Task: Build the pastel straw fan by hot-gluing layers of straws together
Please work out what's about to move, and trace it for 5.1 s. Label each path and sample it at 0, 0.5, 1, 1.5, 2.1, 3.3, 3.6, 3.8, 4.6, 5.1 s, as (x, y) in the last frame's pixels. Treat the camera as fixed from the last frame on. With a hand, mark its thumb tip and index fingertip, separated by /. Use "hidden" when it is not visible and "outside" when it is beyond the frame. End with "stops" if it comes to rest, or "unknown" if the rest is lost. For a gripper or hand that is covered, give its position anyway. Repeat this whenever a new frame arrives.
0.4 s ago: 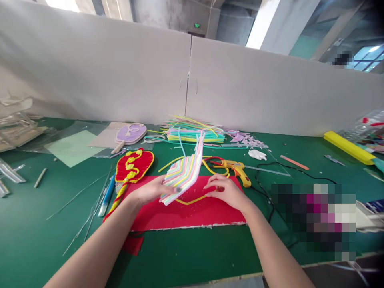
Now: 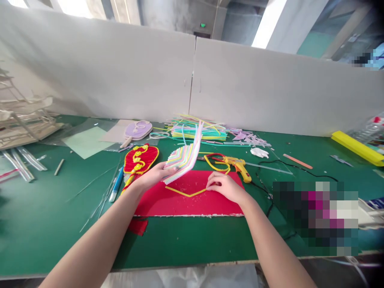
pastel striped straw fan: (184, 159) (184, 163) (194, 181) (190, 185) (191, 185) (189, 187) stops
left hand: (179, 168)/(181, 168) (181, 175)/(183, 167) (187, 184)/(187, 182) (181, 172)/(179, 173) (176, 181)/(178, 184) (184, 228)/(182, 198) (188, 226)/(186, 196) (187, 225)/(186, 196) (192, 222)/(193, 196) (194, 220)/(194, 196)
right hand: (206, 187)/(207, 190) (213, 189)/(213, 192) (216, 191)/(213, 194) (209, 191)/(206, 195) (210, 189)/(208, 193) (209, 186)/(206, 189) (210, 186)/(206, 189) (210, 186)/(207, 189) (214, 196)/(207, 184) (213, 206)/(205, 190)

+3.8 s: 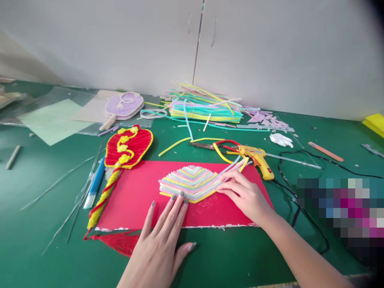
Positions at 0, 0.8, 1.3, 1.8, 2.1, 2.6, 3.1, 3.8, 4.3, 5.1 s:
left hand: (192, 241)/(191, 204) (199, 238)/(200, 203) (201, 235)/(201, 202) (197, 234)/(202, 203) (190, 222)/(192, 193) (187, 219)/(190, 192) (141, 201)/(137, 178) (137, 201)/(131, 176) (137, 203)/(131, 178) (163, 200)/(169, 196)
right hand: (223, 188)/(218, 191) (228, 202)/(220, 187) (225, 213)/(215, 193) (220, 222)/(216, 190) (220, 218)/(218, 188) (222, 216)/(219, 188) (254, 211)/(258, 186) (266, 175)/(259, 166) (270, 166)/(263, 160) (200, 200)/(195, 197)

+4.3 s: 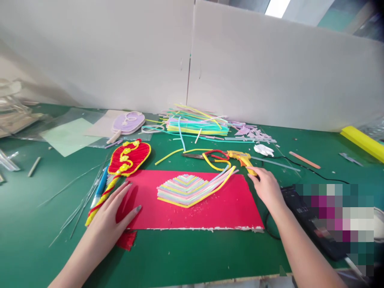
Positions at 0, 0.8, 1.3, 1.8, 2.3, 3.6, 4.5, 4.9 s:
left hand: (135, 204)/(131, 184) (157, 200)/(162, 198) (158, 197)/(163, 196) (157, 194)/(161, 197) (157, 193)/(162, 196) (179, 201)/(181, 205) (185, 201)/(187, 206) (169, 199)/(174, 200)
right hand: (251, 173)/(247, 168) (188, 201)/(184, 199) (171, 201)/(169, 200) (171, 201)/(169, 201) (176, 199)/(174, 196) (189, 206)/(187, 204) (200, 199)/(198, 200) (215, 193)/(213, 195)

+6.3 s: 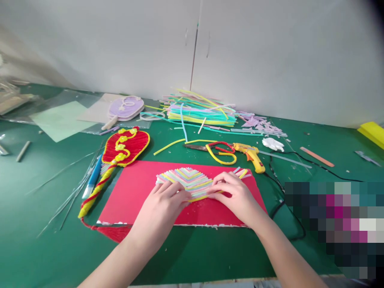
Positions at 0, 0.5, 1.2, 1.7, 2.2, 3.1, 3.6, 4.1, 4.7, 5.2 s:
pastel striped straw fan: (187, 181) (187, 180) (187, 176) (186, 176) (186, 176) (182, 177) (183, 176) (182, 175) (182, 173) (182, 171)
yellow hot glue gun: (251, 153) (251, 153) (251, 153) (251, 153) (251, 153) (264, 149) (249, 185) (249, 183) (256, 180) (248, 182)
V-bent yellow straw: (192, 200) (199, 198) (209, 194) (210, 193) (213, 193) (215, 191) (213, 190) (214, 186) stops
left hand: (184, 198)/(188, 200) (192, 196)/(193, 200) (203, 193)/(206, 196) (201, 192)/(205, 196) (202, 192)/(205, 195) (198, 200)/(209, 190) (201, 191)/(210, 185) (199, 192)/(211, 185) (198, 188)/(209, 182) (201, 188)/(209, 187)
right hand: (210, 193)/(207, 194) (214, 190)/(212, 191) (220, 188)/(219, 190) (222, 187)/(219, 187) (236, 177)/(233, 177) (259, 159)/(268, 159) (248, 199)/(260, 192) (245, 197)/(258, 191) (248, 194)/(263, 190) (248, 196)/(258, 191)

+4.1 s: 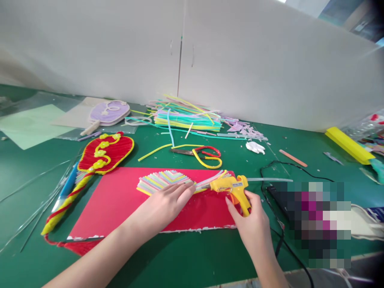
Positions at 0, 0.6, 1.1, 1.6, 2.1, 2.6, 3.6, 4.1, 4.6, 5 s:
yellow hot glue gun: (232, 186) (238, 183) (231, 185) (228, 186) (228, 186) (232, 185) (257, 173) (253, 175) stops
left hand: (183, 198)/(195, 190) (183, 193)/(193, 187) (185, 194)/(194, 192) (184, 193)/(194, 192) (185, 193)/(193, 192) (185, 194)/(193, 192) (191, 198)/(193, 196) (190, 194)/(191, 196) stops
right hand: (229, 200)/(241, 194) (232, 197)/(245, 192) (231, 199)/(241, 193) (231, 201)/(237, 195) (232, 201)/(237, 195) (235, 201)/(241, 195) (250, 182)/(264, 181) (204, 192)/(199, 189) (204, 190)/(202, 190) (205, 189)/(202, 190)

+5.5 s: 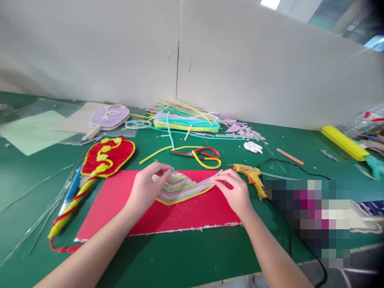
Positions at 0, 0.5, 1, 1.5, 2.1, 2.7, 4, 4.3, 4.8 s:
pastel striped straw fan: (176, 186) (166, 179) (167, 179) (167, 179) (168, 179) (168, 180) (177, 189) (175, 188) (170, 186)
V-bent yellow straw: (170, 204) (194, 197) (196, 195) (196, 194) (197, 194) (197, 194) (169, 205) stops
left hand: (170, 170)/(170, 173) (190, 194)/(193, 197) (191, 192)/(195, 193) (191, 192)/(196, 193) (191, 192)/(196, 192) (191, 193)/(196, 193) (171, 171)/(175, 172) (168, 169)/(171, 170) (136, 150)/(143, 150)
right hand: (214, 180)/(211, 181) (203, 190)/(202, 189) (205, 190)/(206, 189) (206, 189)/(207, 191) (206, 190)/(209, 194) (206, 190)/(209, 194) (215, 180)/(212, 180) (207, 184)/(206, 185) (205, 191)/(204, 183)

